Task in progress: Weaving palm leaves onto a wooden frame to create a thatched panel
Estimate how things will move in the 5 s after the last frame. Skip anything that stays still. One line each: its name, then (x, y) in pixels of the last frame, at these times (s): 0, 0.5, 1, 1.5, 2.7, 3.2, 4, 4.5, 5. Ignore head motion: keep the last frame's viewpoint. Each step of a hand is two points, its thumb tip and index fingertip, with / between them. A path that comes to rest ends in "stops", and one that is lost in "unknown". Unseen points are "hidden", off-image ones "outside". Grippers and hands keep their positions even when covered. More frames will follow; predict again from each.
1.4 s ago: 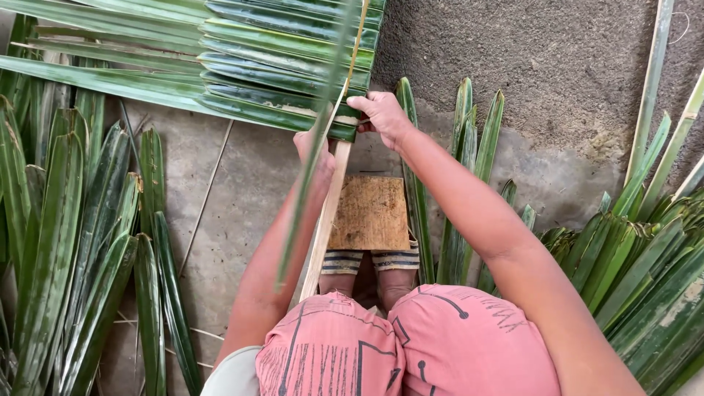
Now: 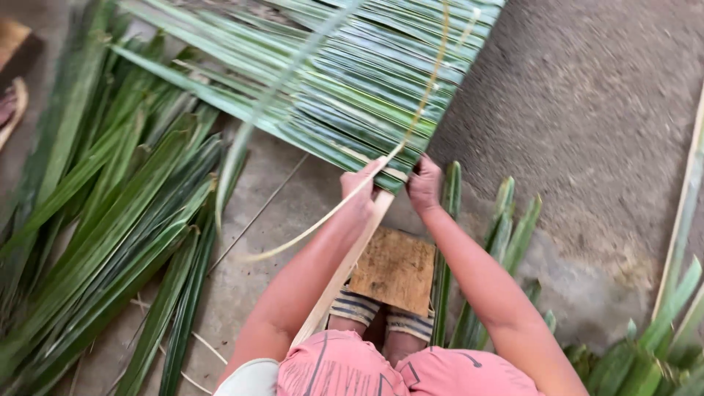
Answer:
long thin palm stitching strip: (225, 204) (194, 238) (255, 263) (214, 241) (457, 242) (469, 227) (450, 154) (438, 158) (431, 160)
left hand: (383, 155)/(376, 166) (378, 154)/(369, 163) (381, 159)/(364, 168) (383, 162)/(368, 169) (392, 168)/(379, 169) (394, 165)/(385, 170) (378, 149)/(377, 152) stops
right hand: (396, 163)/(400, 155) (393, 177)/(393, 173) (393, 168)/(390, 173) (395, 171)/(396, 175) (401, 186)/(403, 173) (382, 207)/(382, 208) (462, 38)/(454, 35) (365, 136)/(364, 132) (366, 135)/(371, 135)

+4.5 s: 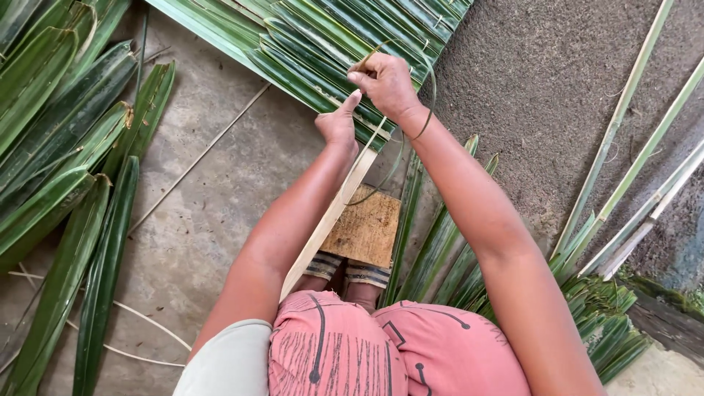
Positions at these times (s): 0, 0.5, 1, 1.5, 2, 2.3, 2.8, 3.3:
long thin palm stitching strip: (429, 116) (420, 117) (394, 129) (401, 145) (373, 135) (392, 160) (326, 206) (391, 146)
left hand: (354, 95)/(345, 101) (358, 96)/(350, 104) (357, 96)/(351, 108) (374, 113)/(360, 124) (367, 117)/(353, 127) (370, 119)/(354, 123) (373, 113)/(356, 120) (369, 117)/(354, 126)
right hand: (353, 79)/(352, 75) (353, 79)/(359, 80) (350, 85)/(357, 85) (430, 116)/(428, 107) (381, 166)/(382, 166) (380, 215)/(382, 173) (367, 268)/(355, 252) (374, 167)/(374, 164)

